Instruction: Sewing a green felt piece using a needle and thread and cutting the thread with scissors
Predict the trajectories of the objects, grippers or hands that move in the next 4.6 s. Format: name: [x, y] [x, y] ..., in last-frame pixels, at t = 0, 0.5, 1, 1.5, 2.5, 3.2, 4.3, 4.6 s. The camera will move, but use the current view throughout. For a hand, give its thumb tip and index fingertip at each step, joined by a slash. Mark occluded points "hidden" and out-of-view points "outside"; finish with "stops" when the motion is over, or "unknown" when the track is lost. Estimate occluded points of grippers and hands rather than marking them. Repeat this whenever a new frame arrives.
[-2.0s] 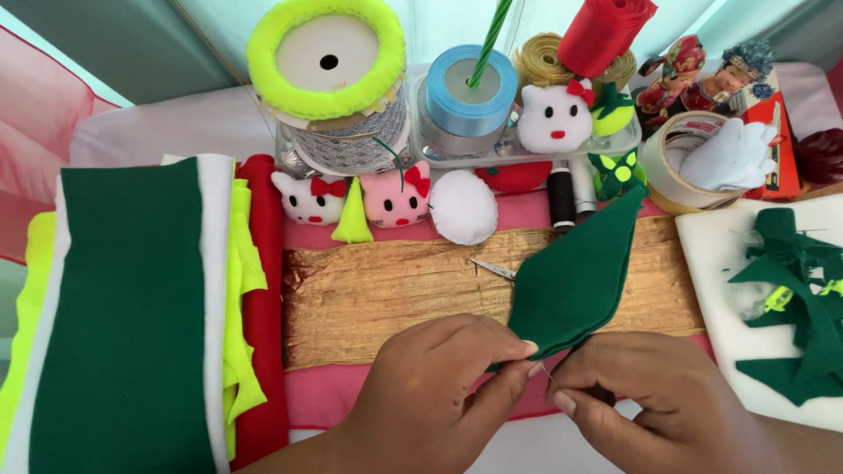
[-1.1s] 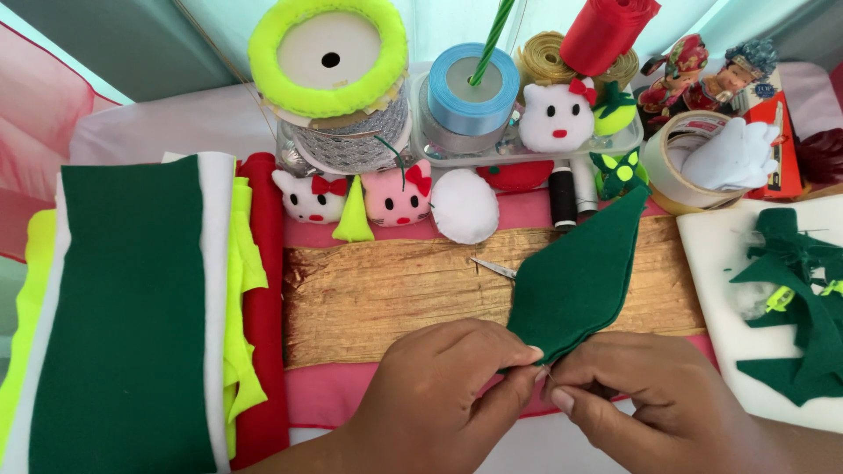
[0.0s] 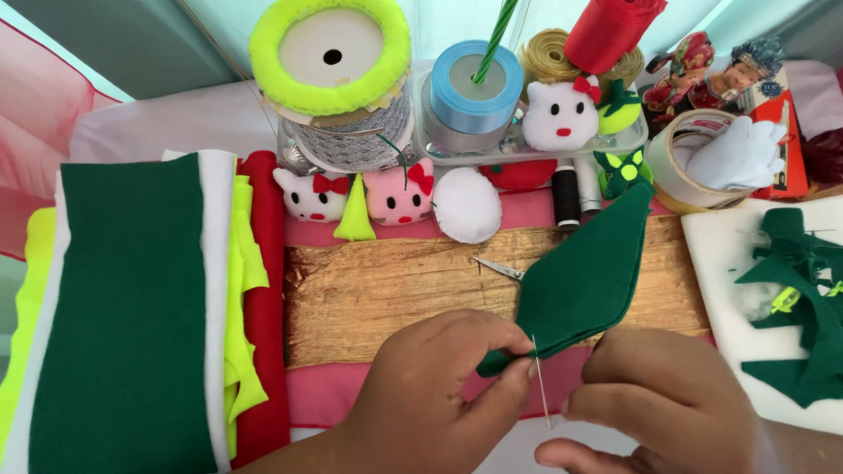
green felt cutout piece: [584, 278] [582, 282] [574, 278] [565, 280] [568, 338] [579, 347] [579, 331] [575, 331]
sewing needle with dark thread: [540, 382] [550, 375] [696, 296] [841, 219] hidden hidden [576, 367] [576, 372]
left hand: [521, 364]/[525, 345] [535, 386]/[538, 366] [542, 380]/[547, 375] [493, 351]/[493, 330] [501, 351]/[505, 341] [530, 375]/[533, 367] [546, 392]/[547, 376] [546, 392]/[548, 376]
right hand: [544, 458]/[560, 402] [550, 433]/[588, 383] [580, 375]/[579, 367] [839, 215]/[826, 205] unknown

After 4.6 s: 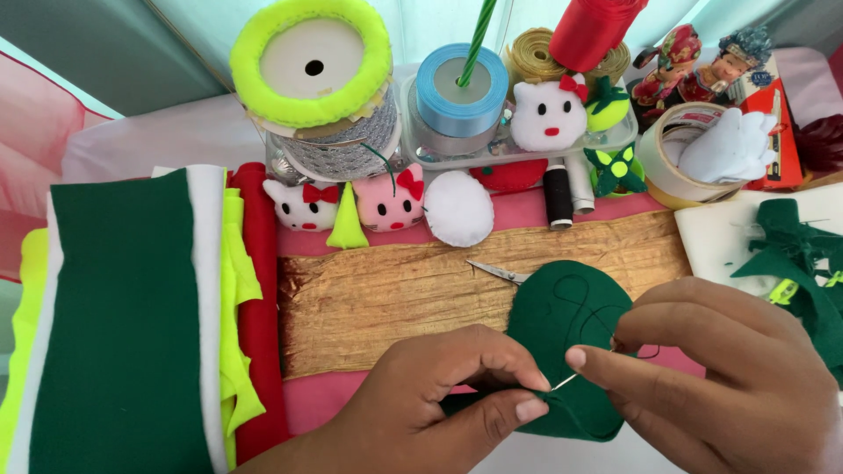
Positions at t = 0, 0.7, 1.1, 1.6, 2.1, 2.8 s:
green felt cutout piece: [564, 340] [561, 340] [560, 338] [558, 339] [552, 333] [549, 317]
left hand: [536, 403]/[538, 386] [535, 402]/[542, 387] [533, 390]/[540, 384] [532, 381]/[540, 379] [533, 376]/[540, 371] [535, 368]/[531, 375]
right hand: [622, 374]/[570, 351] [615, 367]/[564, 360] [613, 366]/[563, 359] [615, 360]/[559, 353] [599, 368]/[551, 361] [558, 408]/[526, 378]

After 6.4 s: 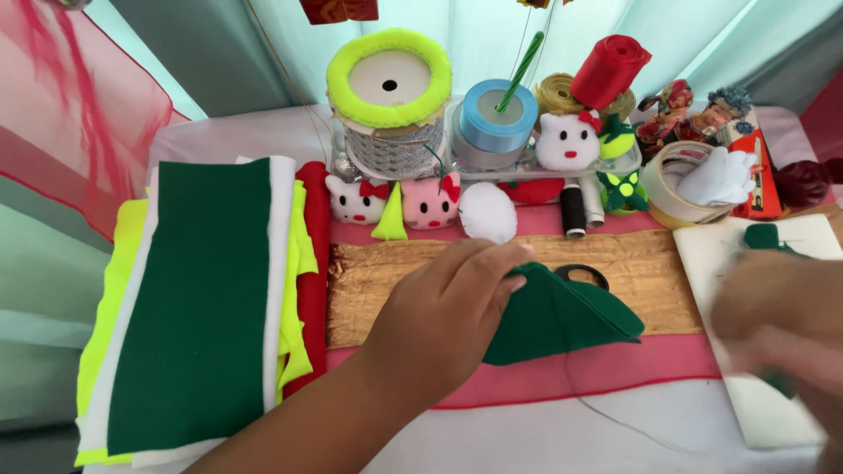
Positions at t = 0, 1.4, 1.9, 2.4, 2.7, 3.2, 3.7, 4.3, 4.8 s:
green felt cutout piece: [556, 316] [577, 292] [571, 306] [545, 311] [574, 291] [607, 250] [567, 265] [554, 257] [550, 256]
sewing needle with dark thread: hidden [609, 387] hidden hidden hidden hidden hidden [555, 333] [553, 349]
left hand: [513, 282]/[524, 250] [554, 330]/[564, 294] [522, 301]/[544, 268] [518, 280]/[522, 258] [517, 289]/[516, 261] [532, 352]/[591, 328] [532, 334]/[569, 280] [534, 341]/[563, 283] [531, 346]/[557, 283]
right hand: [724, 319]/[719, 362] [566, 366]/[570, 354] [541, 387]/[557, 364] [585, 319]/[566, 300] [625, 295]/[617, 276] [610, 286]/[600, 267] [628, 309]/[596, 304] [588, 334]/[577, 324] [591, 357]/[567, 344]

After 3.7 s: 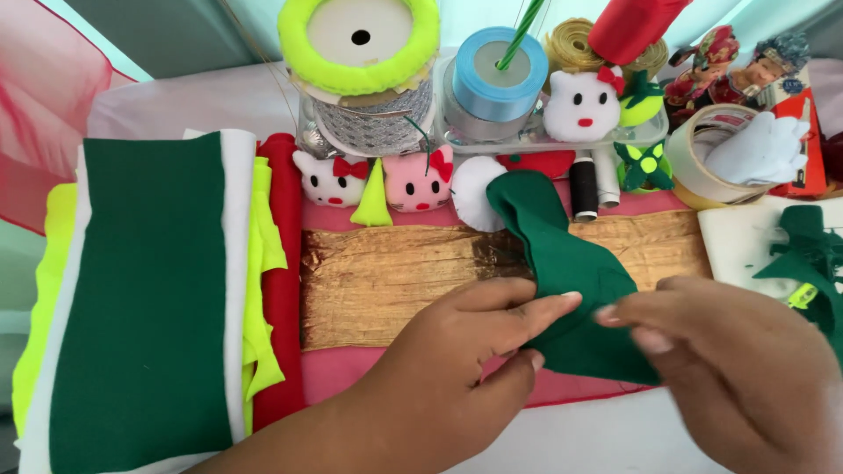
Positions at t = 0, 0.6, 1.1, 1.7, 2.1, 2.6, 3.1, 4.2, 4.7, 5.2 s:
green felt cutout piece: [577, 274] [561, 262] [556, 260] [553, 260] [553, 259] [554, 260] [554, 261] [550, 272] [528, 320] [567, 429]
sewing needle with dark thread: hidden [559, 355] [556, 370] [553, 369] [553, 369] [555, 370] hidden [582, 358] hidden hidden
left hand: [531, 357]/[580, 294] [533, 363]/[571, 296] [530, 368]/[564, 295] [525, 369]/[562, 295] [527, 369]/[563, 296] [525, 371]/[564, 297] [533, 365]/[564, 298] [539, 348]/[574, 328] [556, 381]/[561, 361] [558, 408]/[575, 389]
right hand: [650, 328]/[609, 318] [600, 360]/[586, 346] [601, 383]/[573, 365] [596, 384]/[570, 365] [595, 384]/[570, 366] [594, 390]/[571, 367] [583, 403]/[565, 374] [613, 355]/[596, 349] [600, 374]/[592, 371] [607, 390]/[570, 380]

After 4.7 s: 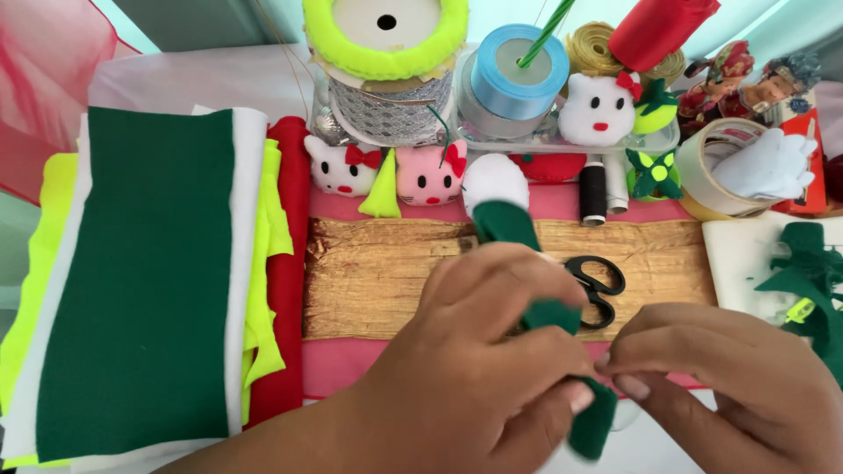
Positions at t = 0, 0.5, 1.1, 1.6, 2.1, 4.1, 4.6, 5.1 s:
green felt cutout piece: [553, 319] [586, 430] [573, 395] [578, 414] [570, 417] [558, 348] [549, 348] [545, 342]
sewing needle with dark thread: hidden hidden [598, 376] [606, 349] [590, 347] hidden hidden [682, 398]
left hand: [581, 381]/[585, 362] [579, 409]/[593, 391] [583, 395]/[581, 352] [576, 359]/[597, 336] [563, 355]/[587, 335] [578, 346]/[559, 360] [585, 350]/[569, 364] [582, 341]/[563, 355]
right hand: [616, 377]/[607, 374] [622, 393]/[584, 382] [621, 363]/[588, 355] [626, 348]/[587, 328] [610, 343]/[582, 323] outside/[815, 284] [617, 392]/[610, 356] [620, 403]/[640, 400]

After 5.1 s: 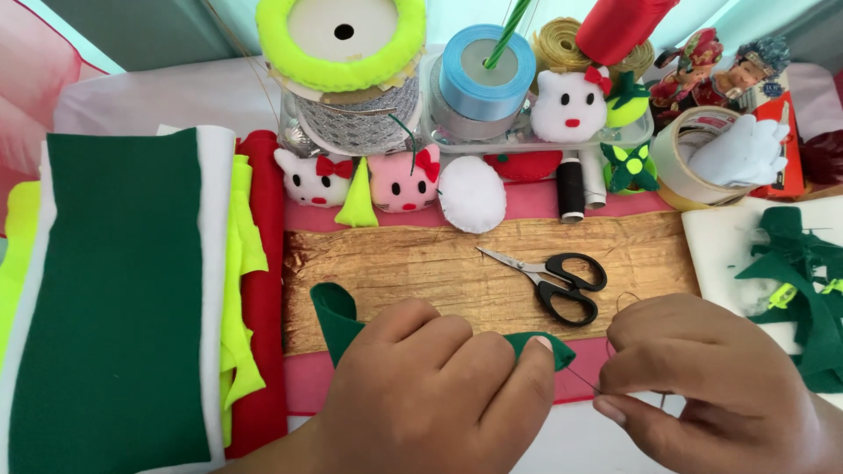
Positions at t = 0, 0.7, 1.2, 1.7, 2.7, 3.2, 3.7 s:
green felt cutout piece: [516, 345] [524, 414] [556, 411] [534, 397] [530, 396] [533, 398] [534, 391]
sewing needle with dark thread: [659, 394] hidden hidden hidden [570, 340] stops
left hand: [552, 343]/[535, 357] [552, 369]/[548, 352] [544, 359]/[541, 361] [529, 346]/[528, 341] [527, 341]/[528, 340] [531, 348]/[534, 340] [537, 349]/[533, 346]
right hand: [597, 401]/[618, 397] [582, 357]/[568, 348] [607, 361]/[592, 336] [649, 360]/[610, 334] [603, 359]/[593, 341] [595, 350]/[595, 346] [600, 359]/[592, 348]

